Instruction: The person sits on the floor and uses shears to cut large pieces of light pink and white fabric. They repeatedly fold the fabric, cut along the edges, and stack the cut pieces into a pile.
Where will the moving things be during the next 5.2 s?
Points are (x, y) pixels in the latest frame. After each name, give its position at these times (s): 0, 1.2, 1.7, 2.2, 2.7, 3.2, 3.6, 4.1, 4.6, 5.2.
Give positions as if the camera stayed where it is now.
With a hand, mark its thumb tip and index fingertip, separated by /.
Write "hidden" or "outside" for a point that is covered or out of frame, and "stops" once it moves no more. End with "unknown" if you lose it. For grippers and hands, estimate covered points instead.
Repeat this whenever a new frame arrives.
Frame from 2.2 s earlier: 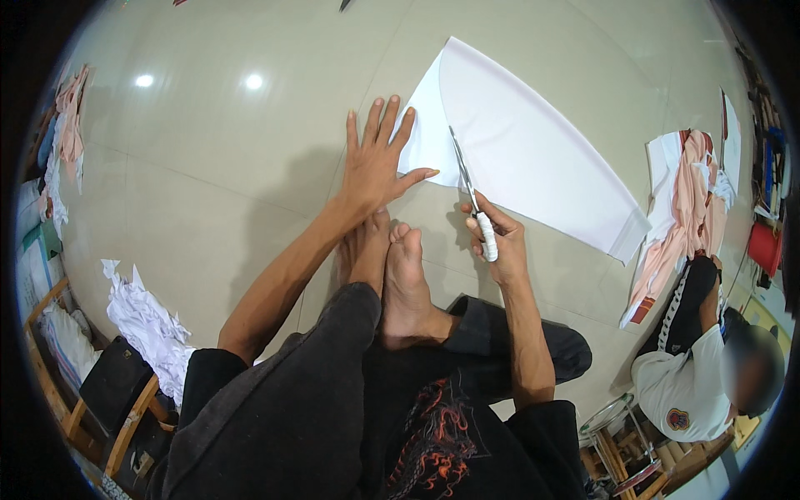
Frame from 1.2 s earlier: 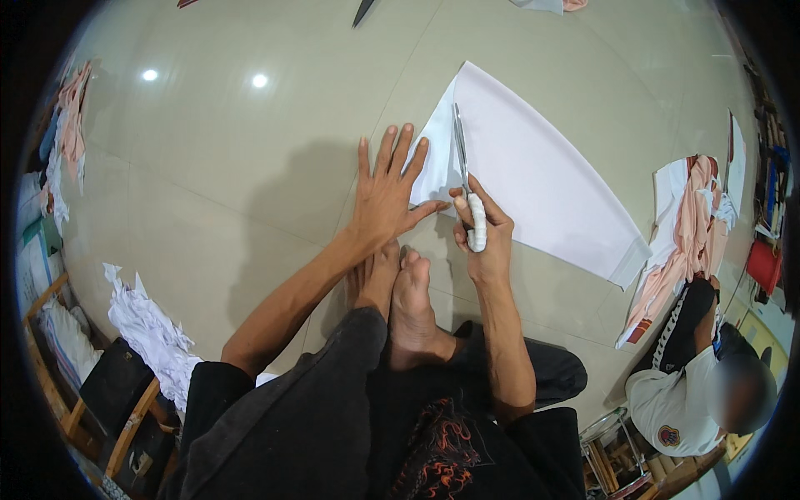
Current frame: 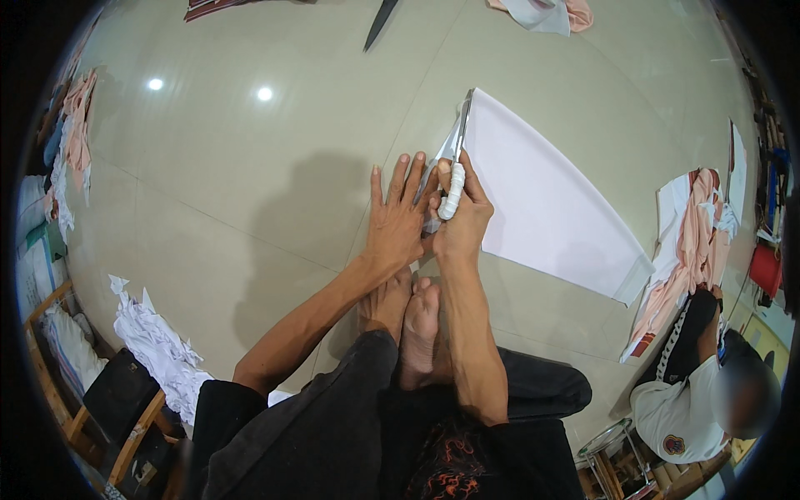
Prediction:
shears with white-wrapped handles: (458, 157) (596, 338) (683, 252) (551, 199) (592, 308) stops
pale pink fabric piece: (545, 204) (505, 88) outside stops
peach and white fabric with red striped band: (672, 225) (672, 225) (669, 234) (589, 200) (445, 163) (446, 149) (507, 141) (518, 184) (507, 186) (530, 160)
left hand: (439, 229)/(434, 169) outside (526, 188)/(556, 149) (450, 185)/(447, 147) (457, 129)/(486, 105) (478, 99)/(493, 80) (467, 137)/(440, 114) (461, 152)/(467, 109) (502, 56)/(488, 51) (459, 166)/(461, 118)
right hand: (442, 163)/(455, 153) (572, 326)/(587, 322) (649, 248)/(672, 239) (490, 201)/(517, 168) (568, 316)/(590, 298) (469, 254)/(487, 223) (610, 176)/(627, 163) (566, 257)/(584, 241) (641, 214)/(634, 216) (569, 279)/(596, 270)

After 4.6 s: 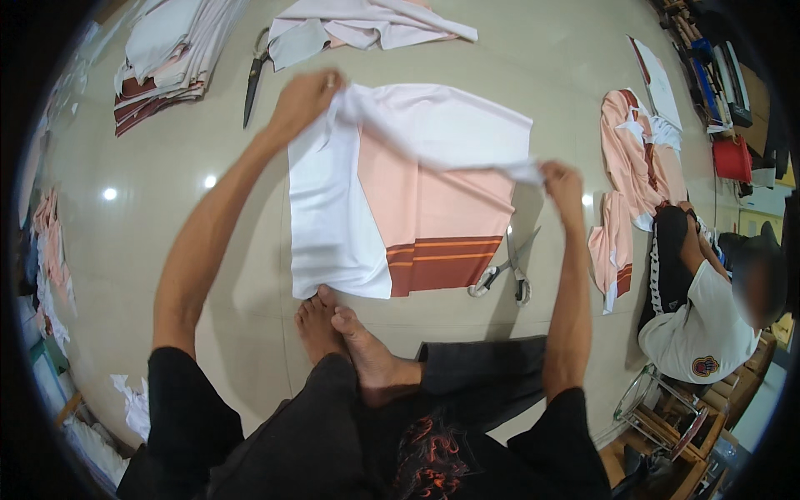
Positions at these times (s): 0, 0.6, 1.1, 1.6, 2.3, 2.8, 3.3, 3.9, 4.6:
peach and white fabric with red striped band: (406, 194) (414, 164) (406, 157) (456, 222) (422, 173) (407, 167) (406, 163) (412, 167) (406, 161)
left hand: (342, 86)/(334, 86) (346, 194)/(331, 153) (299, 252)/(294, 260) (342, 314)/(351, 325) (325, 171)/(309, 147) (306, 152)/(301, 158) (302, 140)/(293, 145) (339, 114)/(344, 92) (364, 79)/(354, 74)
right hand: (546, 162)/(542, 168) (499, 254)/(525, 235) (511, 251)/(521, 249) (582, 307)/(584, 295) (512, 162)/(509, 150) (504, 121)/(502, 120) (494, 100)/(498, 101) (487, 97)/(493, 100) (487, 100)/(492, 102)

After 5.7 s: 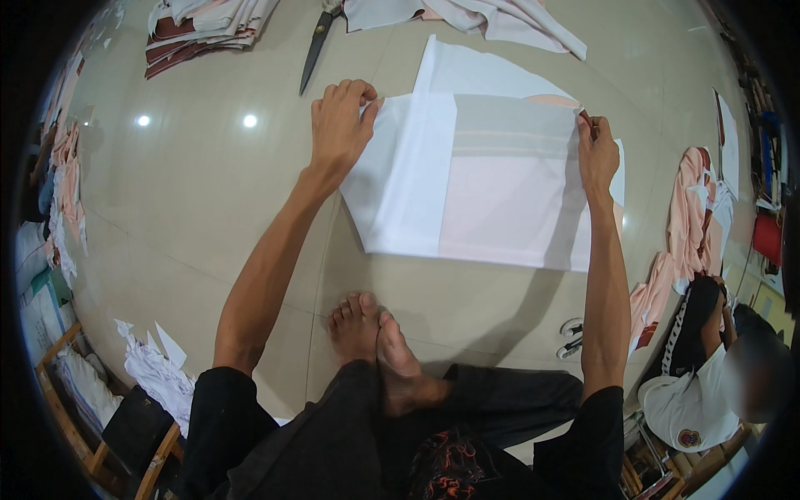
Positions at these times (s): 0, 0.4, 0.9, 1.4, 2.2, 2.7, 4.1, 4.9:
shears with white-wrapped handles: (572, 337) (572, 337) (572, 337) (572, 337) (582, 343) (481, 367) (434, 292) (435, 265)
left hand: (379, 105)/(370, 101) (385, 101)/(372, 100) (383, 99)/(372, 98) (401, 181)/(401, 140) (399, 223)/(393, 186) (412, 227)/(404, 189) unknown
right hand: (585, 121)/(588, 126) (588, 121)/(590, 124) (586, 117)/(592, 122) (612, 283)/(623, 279) (565, 333)/(590, 333) (489, 356)/(502, 324) (423, 291)/(441, 265) (427, 265)/(443, 241)

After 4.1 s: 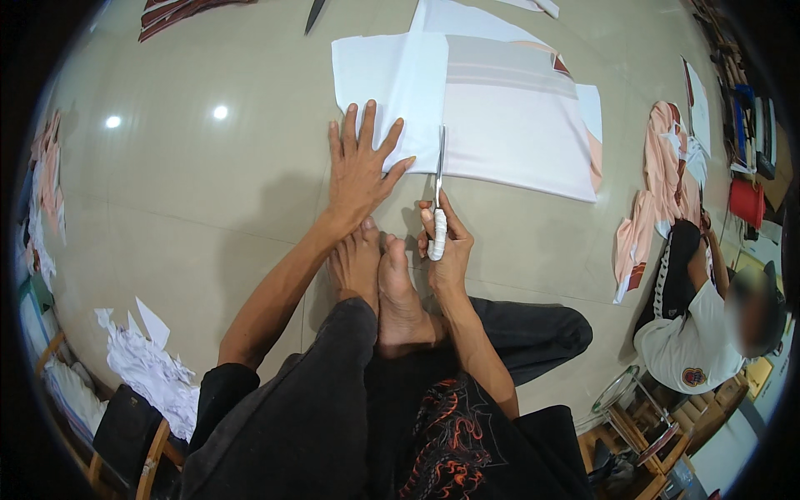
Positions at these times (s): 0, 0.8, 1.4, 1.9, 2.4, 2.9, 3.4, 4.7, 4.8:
shears with white-wrapped handles: (439, 200) (439, 171) (441, 138) (446, 110) (447, 97) (465, 72) (440, 54) (593, 267) (595, 267)
peach and white fabric with red striped band: hidden hidden (468, 106) (473, 100) (478, 96) (488, 88) (495, 90) (524, 109) (524, 109)
right hand: (423, 212)/(436, 191) (426, 184)/(437, 167) (426, 155)/(439, 142) (430, 130)/(443, 121) (433, 122)/(447, 111) (466, 110)/(468, 94) (432, 80)/(444, 79) (574, 277)/(590, 267) (574, 280)/(588, 271)

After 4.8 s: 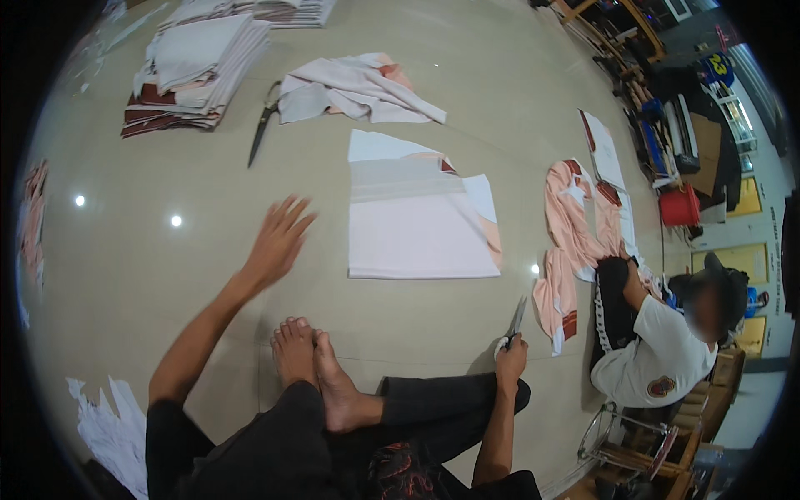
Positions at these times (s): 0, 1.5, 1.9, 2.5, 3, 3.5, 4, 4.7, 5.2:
shears with white-wrapped handles: (514, 329) (502, 342) (502, 342) (502, 342) (502, 342) (502, 342) (502, 342) (502, 342) (507, 335)
peach and white fabric with red striped band: (419, 212) (366, 231) (383, 233) (393, 216) (397, 239) (391, 247) stops
left hand: (299, 239)/(313, 214) (277, 236)/(274, 212) (321, 141)/(315, 131) (369, 90)/(365, 83) (297, 277)/(301, 268) (297, 297)/(301, 292) (294, 302)/(294, 297) (295, 308)/(297, 299) (307, 295)/(304, 266)
right hand: (504, 347)/(516, 335) (505, 267)/(503, 267) (469, 238)/(479, 224) (524, 199)/(526, 195) (514, 267)/(511, 265) (508, 271)/(508, 267) (506, 273)/(505, 270) (506, 273)/(505, 271) (504, 329)/(516, 324)

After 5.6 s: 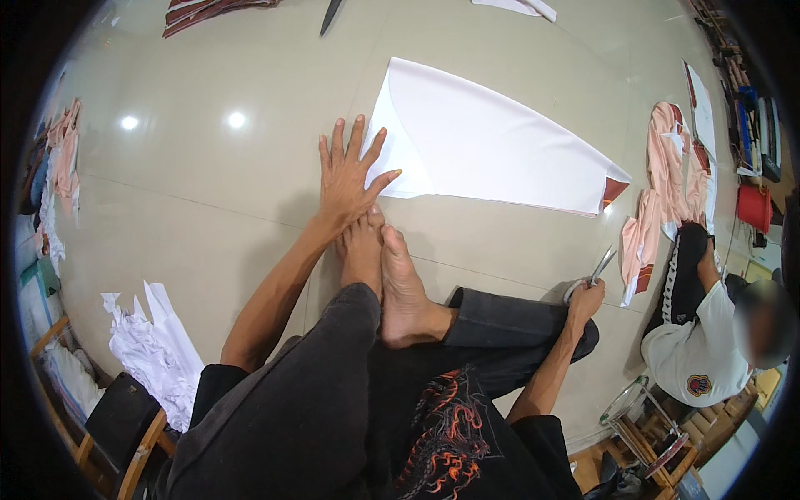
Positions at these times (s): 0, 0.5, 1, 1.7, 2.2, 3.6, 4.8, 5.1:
shears with white-wrapped handles: (590, 278) (586, 284) (485, 288) (456, 246) (457, 240) (451, 209) (424, 167) (416, 157)
right hand: (583, 281)/(597, 279) (578, 297)/(609, 287) (488, 302)/(487, 275) (448, 267)/(452, 232) (450, 262)/(453, 230) (448, 229)/(449, 204) (413, 183)/(420, 161) (403, 169)/(413, 152)

